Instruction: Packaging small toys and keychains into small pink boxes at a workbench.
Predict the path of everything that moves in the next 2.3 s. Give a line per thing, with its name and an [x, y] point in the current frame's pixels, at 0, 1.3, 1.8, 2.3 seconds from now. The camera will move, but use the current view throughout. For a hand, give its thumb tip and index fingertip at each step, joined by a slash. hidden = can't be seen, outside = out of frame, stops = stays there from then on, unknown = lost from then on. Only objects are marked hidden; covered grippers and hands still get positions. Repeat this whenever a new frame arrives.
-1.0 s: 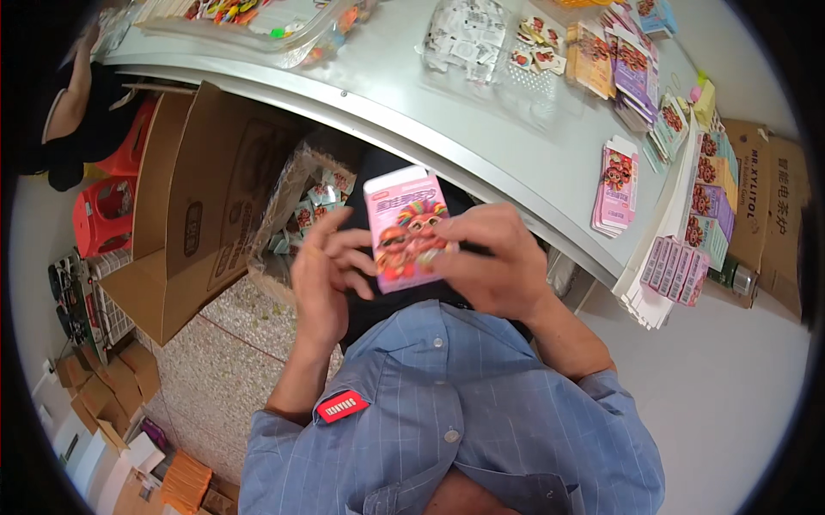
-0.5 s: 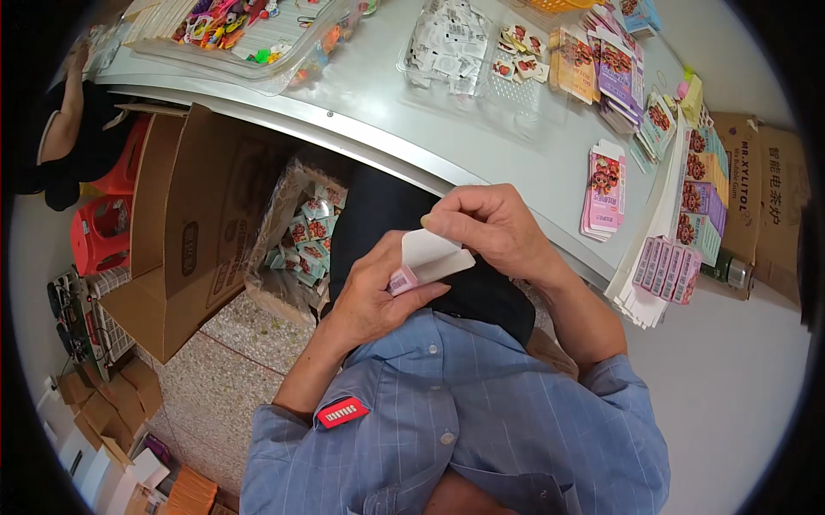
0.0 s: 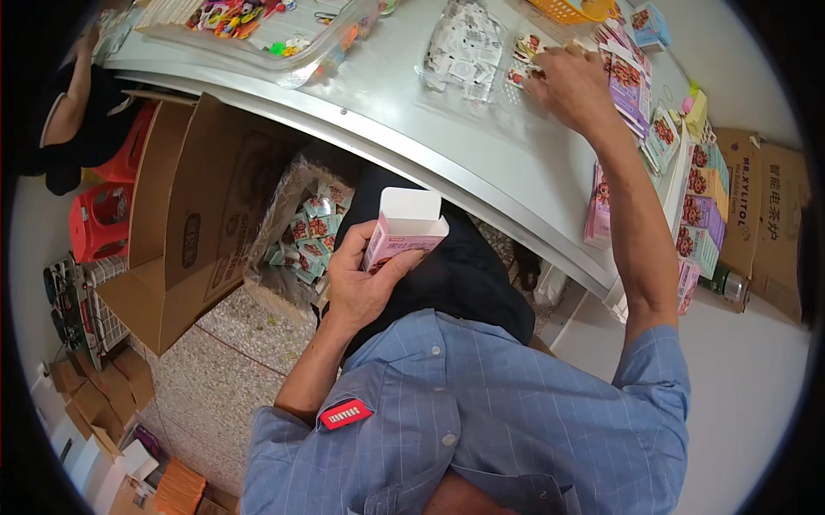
small pink printed box: [405, 234] [453, 208] [454, 211] [442, 208]
small cartoon sticker with yellow backing: hidden [511, 162] [485, 202] hidden
left hand: [414, 256]/[397, 227] [457, 239]/[445, 200] [460, 237]/[449, 199] [449, 232]/[437, 199]
right hand: [534, 74]/[544, 63] [498, 128]/[505, 140] [475, 182]/[480, 184] [487, 209]/[475, 202]

